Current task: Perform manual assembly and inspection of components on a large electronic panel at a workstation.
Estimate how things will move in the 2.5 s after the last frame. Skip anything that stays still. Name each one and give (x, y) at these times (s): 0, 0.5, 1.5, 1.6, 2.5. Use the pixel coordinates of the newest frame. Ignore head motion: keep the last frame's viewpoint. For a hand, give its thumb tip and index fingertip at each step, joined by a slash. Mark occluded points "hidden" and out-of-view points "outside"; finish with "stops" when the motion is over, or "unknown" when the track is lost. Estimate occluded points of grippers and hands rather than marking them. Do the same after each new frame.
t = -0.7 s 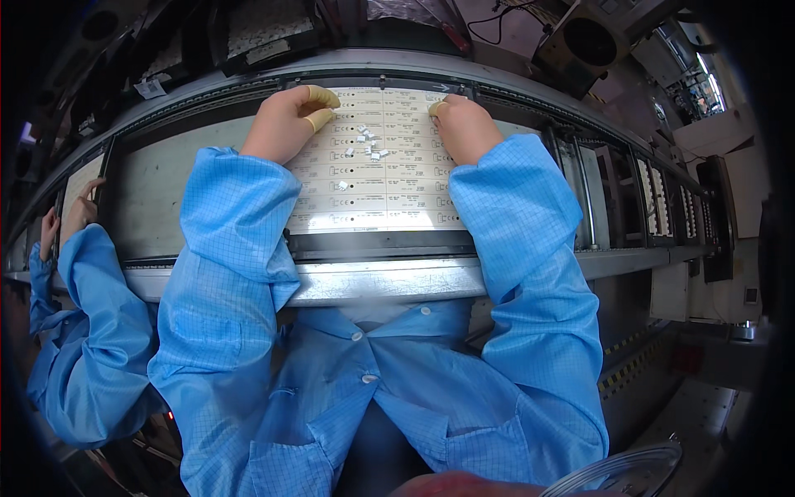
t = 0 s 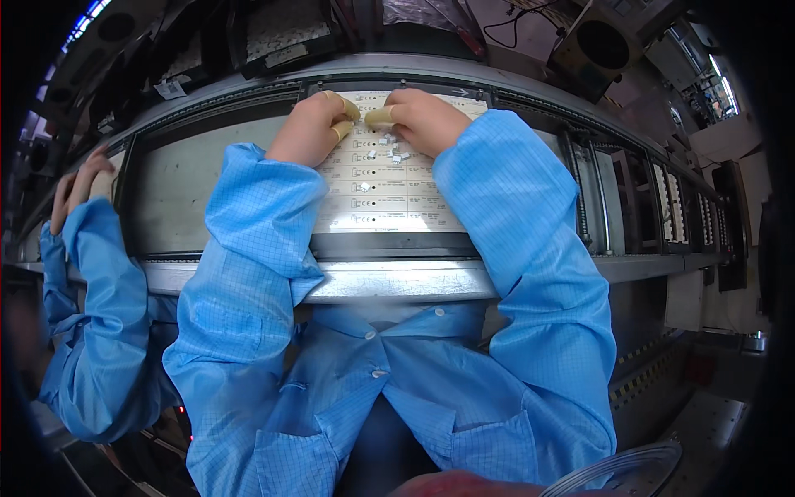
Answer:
left hand: (346, 125)/(353, 114) (353, 119)/(355, 112) (357, 117)/(357, 110) (359, 116)/(359, 109) (367, 137)/(370, 126)
right hand: (396, 126)/(381, 117) (435, 137)/(432, 128) (471, 132)/(465, 123) (469, 132)/(464, 123) (433, 153)/(433, 136)

